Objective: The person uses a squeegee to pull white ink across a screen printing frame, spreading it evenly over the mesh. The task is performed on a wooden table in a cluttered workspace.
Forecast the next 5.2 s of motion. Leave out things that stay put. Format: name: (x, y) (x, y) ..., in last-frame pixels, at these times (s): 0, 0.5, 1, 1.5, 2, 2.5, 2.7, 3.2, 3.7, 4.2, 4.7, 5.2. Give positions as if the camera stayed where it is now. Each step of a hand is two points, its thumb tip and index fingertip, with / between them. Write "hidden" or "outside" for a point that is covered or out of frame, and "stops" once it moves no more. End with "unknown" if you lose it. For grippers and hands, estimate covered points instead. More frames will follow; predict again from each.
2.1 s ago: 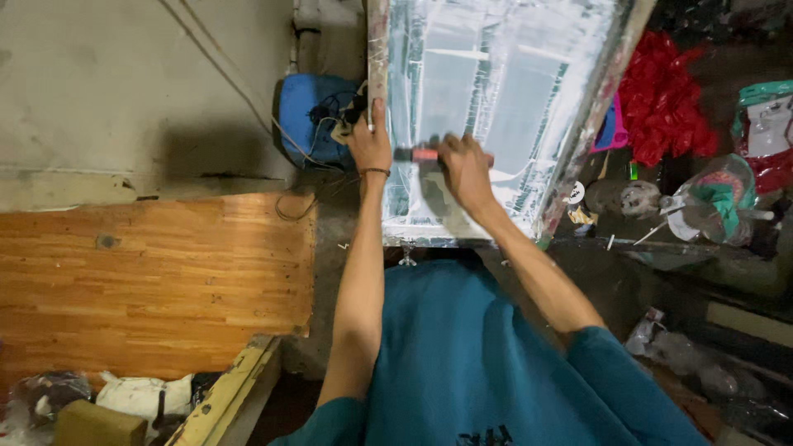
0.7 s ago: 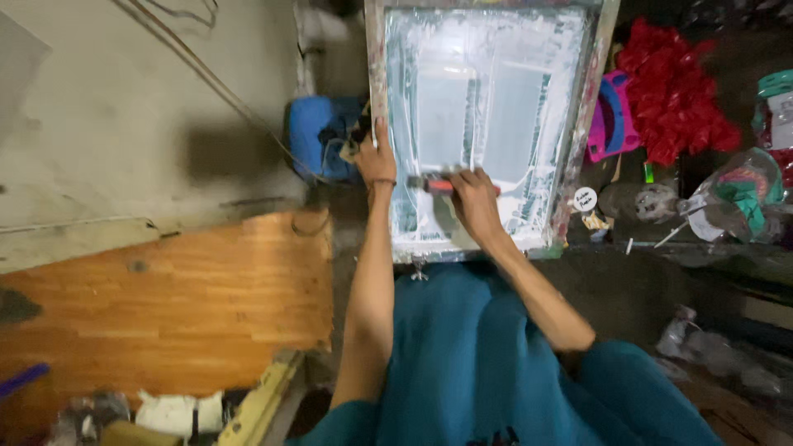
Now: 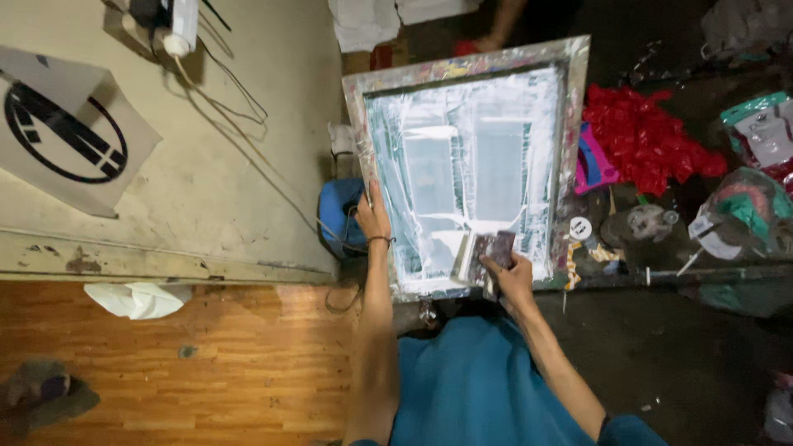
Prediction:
red-handled squeegee: (484, 258) (484, 200) (495, 198) (448, 142) (440, 147) (449, 133) (448, 136) (438, 135) (470, 120) (468, 133) (475, 130) (532, 233)
right hand: (474, 258)/(484, 255) (477, 210)/(485, 199) (489, 201)/(498, 200) (449, 160)/(451, 141) (437, 151)/(422, 143) (447, 137)/(432, 129) (450, 145)/(440, 132) (446, 147)/(433, 136) (474, 136)/(463, 108) (465, 141)/(451, 127) (475, 145)/(470, 124) (526, 231)/(537, 225)

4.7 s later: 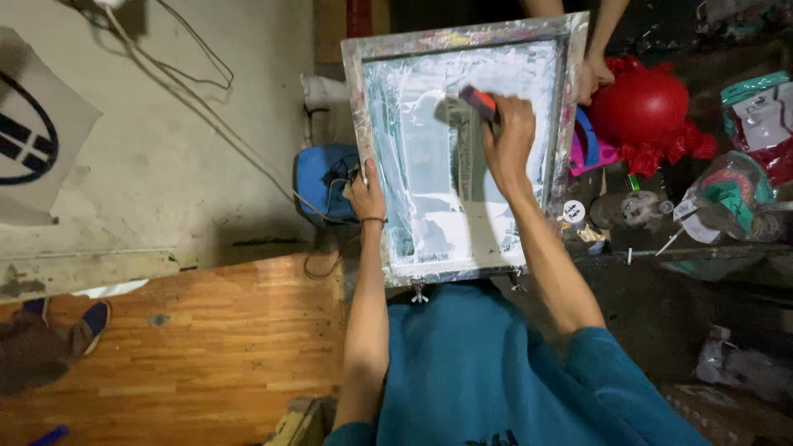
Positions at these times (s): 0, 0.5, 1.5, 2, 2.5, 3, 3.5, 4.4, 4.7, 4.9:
red-handled squeegee: (488, 108) (536, 220) (503, 207) (485, 131) (483, 119) (436, 193) (430, 127) (504, 242) (517, 237) (525, 238)
screen printing frame: (462, 152) (456, 159) (457, 149) (452, 155) (461, 148) (475, 152) (458, 148) (465, 150) (456, 151) (446, 148)
left hand: (367, 160)/(373, 170) (362, 167)/(367, 174) (366, 164)/(372, 170) (367, 167)/(367, 184) (371, 159)/(372, 166) (375, 163)/(379, 169) (380, 160)/(385, 185) (370, 162)/(375, 178) (363, 160)/(371, 175) (359, 160)/(363, 178)
right hand: (486, 124)/(484, 101) (531, 218)/(541, 211) (510, 210)/(495, 194) (483, 126)/(480, 126) (484, 137)/(488, 122) (439, 193)/(428, 182) (432, 126)/(424, 122) (500, 253)/(503, 233) (506, 243)/(515, 231) (514, 243)/(522, 232)

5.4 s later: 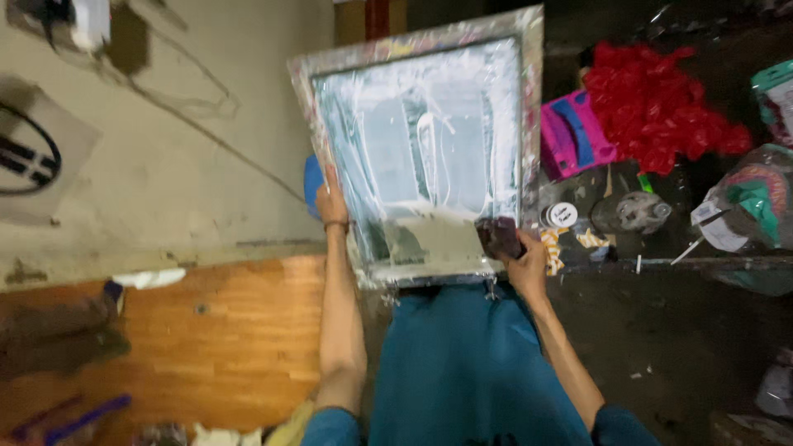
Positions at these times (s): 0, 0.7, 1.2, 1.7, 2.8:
red-handled squeegee: (501, 239) (506, 251) (506, 259) (460, 258) (453, 255)
left hand: (330, 167)/(343, 181) (324, 182)/(339, 207) (333, 174)/(350, 188) (328, 174)/(349, 170) (335, 172)/(355, 173)
right hand: (493, 250)/(500, 236) (497, 258)/(508, 252) (500, 264)/(507, 263) (466, 261)/(458, 252) (457, 255)/(441, 245)

